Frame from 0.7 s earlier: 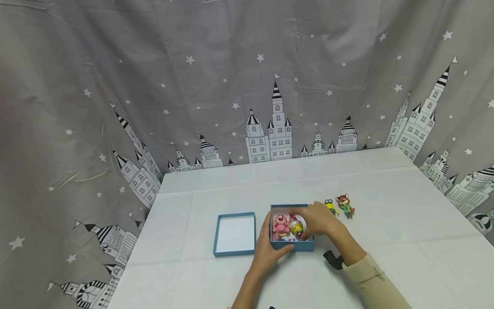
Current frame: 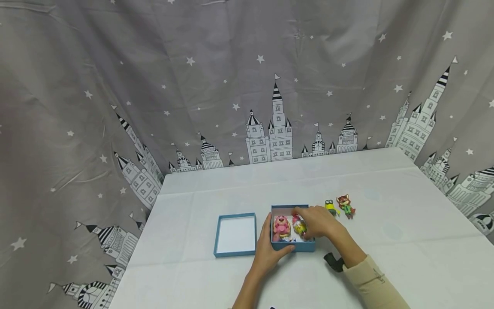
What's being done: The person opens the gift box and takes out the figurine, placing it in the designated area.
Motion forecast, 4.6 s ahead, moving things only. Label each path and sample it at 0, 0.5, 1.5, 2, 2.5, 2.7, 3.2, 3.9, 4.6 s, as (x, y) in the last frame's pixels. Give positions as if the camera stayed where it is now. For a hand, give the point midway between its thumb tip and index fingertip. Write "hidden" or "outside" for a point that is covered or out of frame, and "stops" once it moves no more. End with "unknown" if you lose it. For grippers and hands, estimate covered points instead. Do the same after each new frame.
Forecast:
right hand: (287, 227) (286, 227) (287, 226) (287, 226) (289, 228) (289, 227) (290, 227) (290, 228) (289, 217)

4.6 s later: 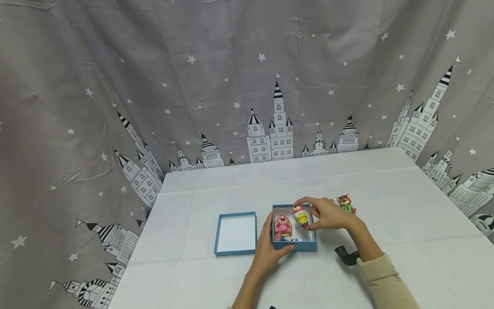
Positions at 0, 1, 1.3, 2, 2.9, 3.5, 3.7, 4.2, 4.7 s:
pink and yellow figurine: (301, 216) (362, 197) (364, 202) stops
right hand: (290, 217) (352, 197) (354, 202) (358, 203) (362, 198) (333, 190) (313, 197) (280, 214) (272, 221)

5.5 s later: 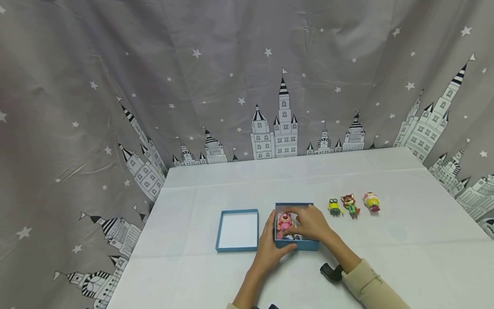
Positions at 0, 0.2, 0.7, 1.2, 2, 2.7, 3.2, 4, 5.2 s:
pink bear figurine: (286, 223) (285, 223) (286, 223) (287, 220) (307, 206) (342, 222) (344, 232) stops
right hand: (274, 222) (275, 221) (275, 222) (276, 219) (298, 204) (333, 221) (335, 229) (335, 230) (275, 224)

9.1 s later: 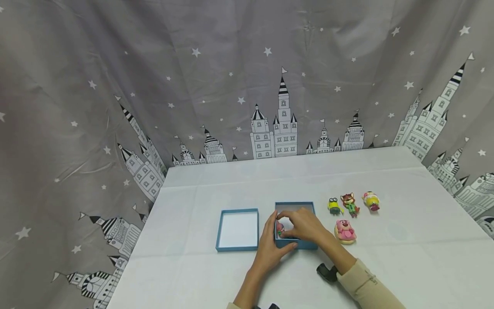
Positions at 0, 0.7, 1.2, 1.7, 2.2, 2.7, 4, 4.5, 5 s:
small pink and green figurine: (280, 228) (282, 226) (282, 224) (283, 224) (283, 223) (284, 224) (287, 218) (319, 203) (360, 214)
right hand: (269, 226) (271, 224) (272, 223) (273, 222) (271, 222) (272, 223) (277, 216) (309, 203) (348, 214)

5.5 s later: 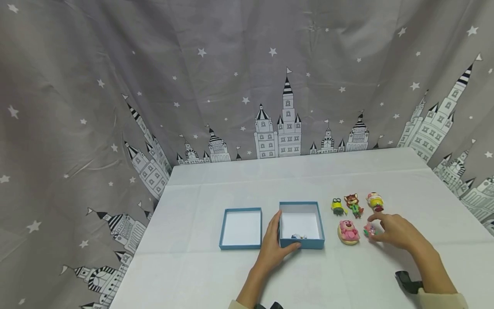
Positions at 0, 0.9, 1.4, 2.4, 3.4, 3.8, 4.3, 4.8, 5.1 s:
right hand: (359, 230) (350, 224) (317, 216) (288, 230) (286, 232) stops

